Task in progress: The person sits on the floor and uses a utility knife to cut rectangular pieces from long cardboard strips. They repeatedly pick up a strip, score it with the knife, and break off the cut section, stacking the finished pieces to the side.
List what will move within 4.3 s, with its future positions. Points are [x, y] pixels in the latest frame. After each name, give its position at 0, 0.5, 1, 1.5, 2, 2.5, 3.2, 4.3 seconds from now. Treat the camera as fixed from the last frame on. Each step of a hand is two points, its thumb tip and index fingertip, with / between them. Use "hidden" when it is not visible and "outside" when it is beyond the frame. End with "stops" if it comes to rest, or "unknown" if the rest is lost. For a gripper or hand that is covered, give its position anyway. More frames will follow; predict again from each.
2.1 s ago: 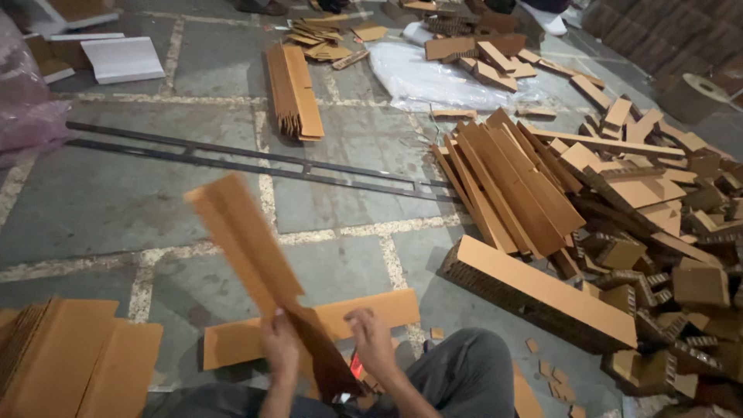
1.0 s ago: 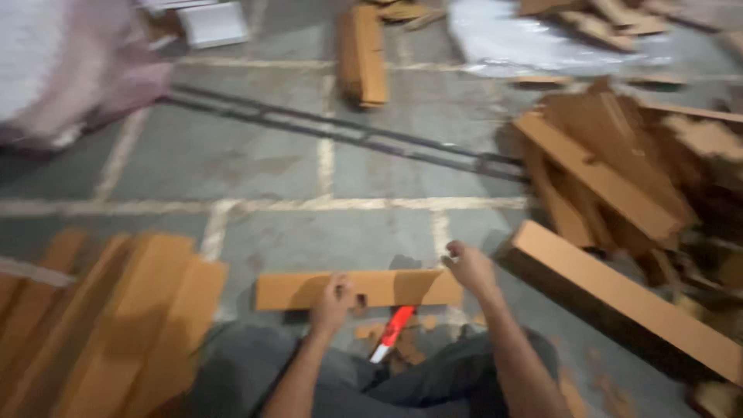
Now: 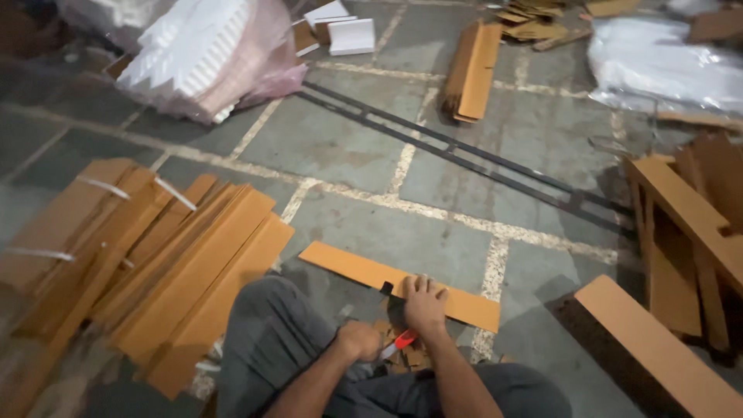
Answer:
notched cardboard template strip: [398, 284] [397, 283] [391, 281] [385, 270] [383, 272] [391, 175] [342, 214] [390, 261]
folded cardboard strip: [195, 273] [195, 273] [195, 273] [207, 258] [228, 271] [301, 150] [348, 219] [396, 262]
left hand: [377, 352]/[371, 348] [248, 281]/[247, 278] [224, 286]/[205, 278] [215, 279]/[196, 264] [224, 288]/[225, 281] [297, 205]/[299, 193] [317, 239]/[334, 226] [323, 240]/[320, 242]
right hand: [413, 297]/[414, 277] [413, 293]/[410, 286] [412, 283]/[416, 281] [421, 277]/[425, 273] [421, 277]/[420, 268] [435, 242]/[445, 243] [410, 245]/[412, 232] [497, 269]/[502, 272]

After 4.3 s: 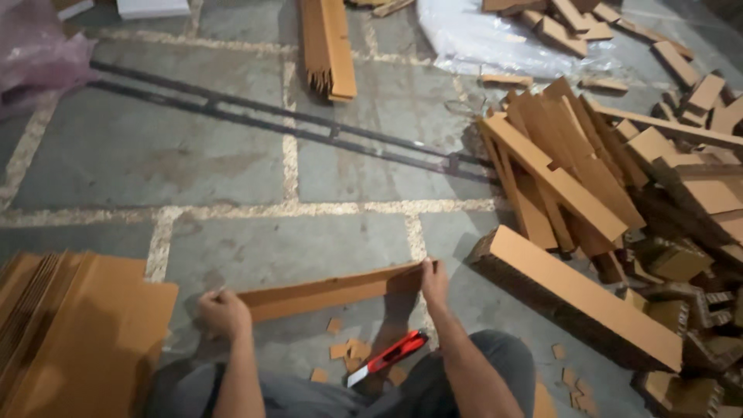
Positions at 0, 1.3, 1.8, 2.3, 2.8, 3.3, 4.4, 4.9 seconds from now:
red utility knife: [390, 355] [390, 355] [390, 355] [390, 355] [390, 355] [390, 355] [340, 306] [331, 310]
notched cardboard template strip: [331, 294] [328, 303] [305, 321] [318, 316] [356, 288] [351, 302] [322, 299] [320, 296]
folded cardboard strip: [331, 288] [328, 297] [304, 316] [317, 311] [355, 282] [349, 297] [320, 292] [318, 288]
left hand: [220, 288]/[215, 292] [315, 294]/[313, 296] [285, 325]/[286, 325] [299, 317]/[304, 311] [337, 282]/[338, 281] [333, 297]/[337, 294] [311, 293]/[311, 295] [311, 291]/[311, 292]
right hand: [427, 258]/[429, 258] [423, 273]/[449, 260] [373, 246]/[381, 226] [376, 287]/[376, 275] [376, 284]/[377, 271] [379, 288]/[379, 280] [350, 326]/[353, 304] [338, 329]/[344, 312]

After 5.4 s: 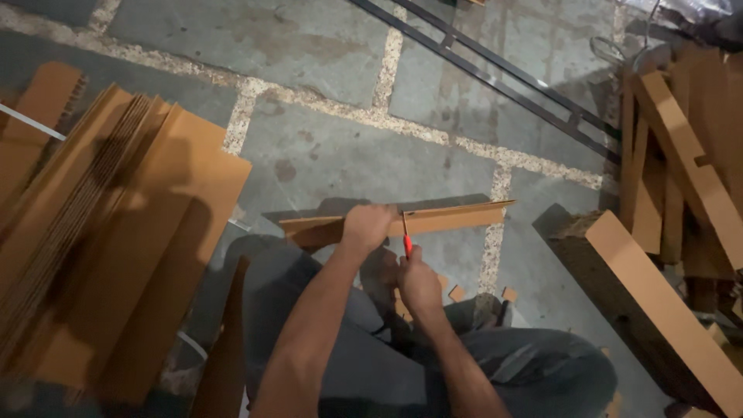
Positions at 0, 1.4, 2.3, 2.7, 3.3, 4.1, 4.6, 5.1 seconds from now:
red utility knife: [407, 243] [415, 245] [410, 217] [420, 276] [435, 317] stops
notched cardboard template strip: [395, 223] [393, 229] [398, 218] [391, 223] [406, 240] [415, 284] stops
folded cardboard strip: [395, 215] [397, 223] [399, 209] [395, 217] [416, 238] [378, 251] [419, 247] [472, 271]
left hand: [387, 218]/[387, 217] [392, 215]/[394, 212] [397, 216]/[397, 215] [394, 208]/[394, 207] [390, 252]/[401, 222] [400, 251]/[402, 243] [401, 254]/[404, 265] [412, 263]/[410, 264]
right hand: [402, 259]/[412, 254] [406, 259]/[416, 255] [408, 232]/[416, 231] [425, 290]/[427, 282] [411, 222]/[406, 213] [415, 293]/[421, 280] [430, 306]/[428, 296] [442, 299]/[446, 294]

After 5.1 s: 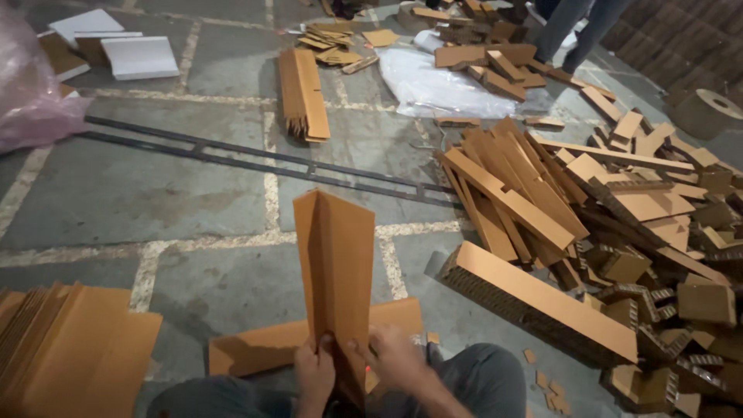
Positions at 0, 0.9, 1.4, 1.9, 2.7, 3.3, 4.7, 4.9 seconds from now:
notched cardboard template strip: [313, 338] [313, 338] [313, 338] [314, 349] [319, 289] [292, 258] [330, 306] [328, 303]
folded cardboard strip: [337, 296] [431, 203] [514, 177] stops
folded cardboard strip: hidden hidden outside outside [76, 388] [261, 250] [328, 313] [324, 309]
left hand: [327, 336]/[328, 340] [297, 335]/[300, 319] [314, 327]/[315, 319] outside outside/[38, 411] [272, 295]/[274, 278] [226, 315]/[211, 323] [224, 313]/[215, 319]
right hand: [354, 348]/[358, 344] [490, 262]/[503, 257] [426, 287]/[429, 280] [369, 347]/[356, 307] [372, 302]/[381, 294] [331, 313]/[325, 319] [418, 277]/[421, 278] [411, 283]/[415, 284]

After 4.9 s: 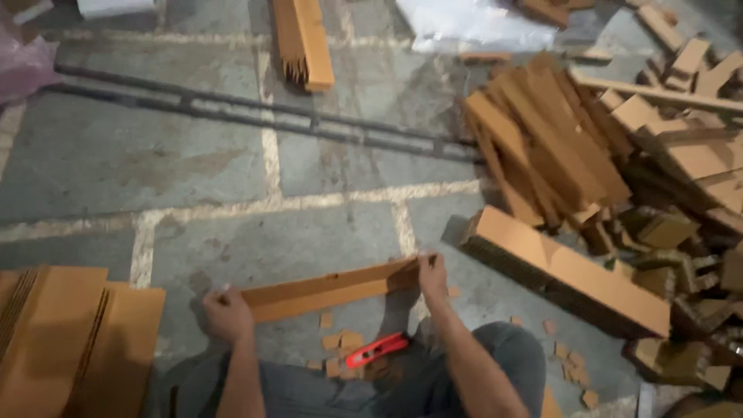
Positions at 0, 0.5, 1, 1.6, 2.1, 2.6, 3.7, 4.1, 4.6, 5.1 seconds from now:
red utility knife: [375, 351] [375, 351] [375, 351] [375, 351] [356, 336] [358, 309] [303, 298] [295, 300] [309, 304] [298, 301]
notched cardboard template strip: [331, 291] [329, 299] [326, 297] [325, 301] [320, 311] [321, 294] [313, 292] [308, 295] [315, 289] [320, 287]
folded cardboard strip: [331, 284] [328, 293] [325, 290] [325, 291] [320, 297] [325, 281] [319, 283] [313, 285] [319, 279] [323, 278]
left hand: [227, 287]/[218, 293] [227, 297]/[226, 304] [297, 287]/[283, 281] [315, 294]/[310, 291] [315, 294]/[312, 290] [318, 285]/[315, 276] [317, 288]/[318, 287] [311, 281]/[313, 279] [316, 278]/[325, 268] [326, 276]/[327, 276]
right hand: [424, 255]/[427, 256] [422, 252]/[422, 255] [421, 251]/[427, 252] [389, 300]/[391, 290] [382, 334]/[377, 323] [373, 319]/[373, 299] [339, 314]/[344, 305] [330, 304]/[338, 296] [352, 309]/[359, 299] [352, 309]/[362, 302]

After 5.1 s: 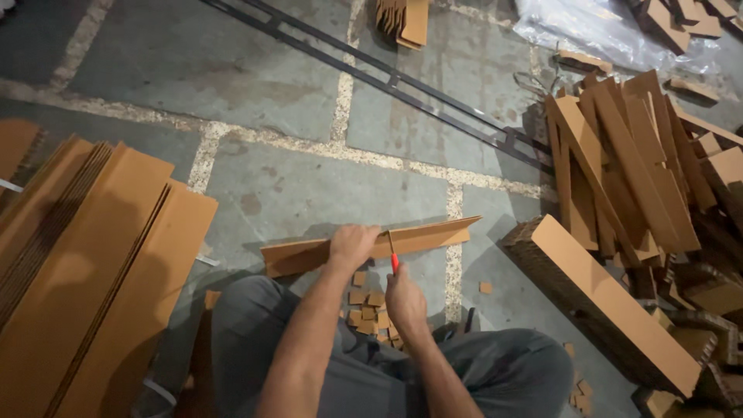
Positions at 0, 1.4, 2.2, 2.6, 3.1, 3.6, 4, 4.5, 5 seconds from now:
red utility knife: [394, 258] outside stops
notched cardboard template strip: [369, 246] [367, 265] [372, 270] [380, 262] stops
folded cardboard strip: [369, 238] [364, 252] [366, 180] [321, 205] [423, 215] [336, 205] [378, 210] [645, 173] [645, 173]
left hand: [372, 237]/[371, 237] [361, 276]/[368, 243] [382, 264]/[367, 234] [345, 255]/[360, 249] [386, 262]/[394, 264] [341, 244]/[347, 242] [336, 252]/[337, 235] [346, 256]/[338, 236] [266, 257]/[264, 242]
right hand: [389, 276]/[399, 273] [384, 270]/[383, 245] [424, 240]/[425, 226] [386, 294]/[394, 285] [427, 306]/[437, 295] [441, 282]/[437, 274] [434, 301]/[437, 286] [644, 256]/[665, 260] [420, 260]/[427, 232]

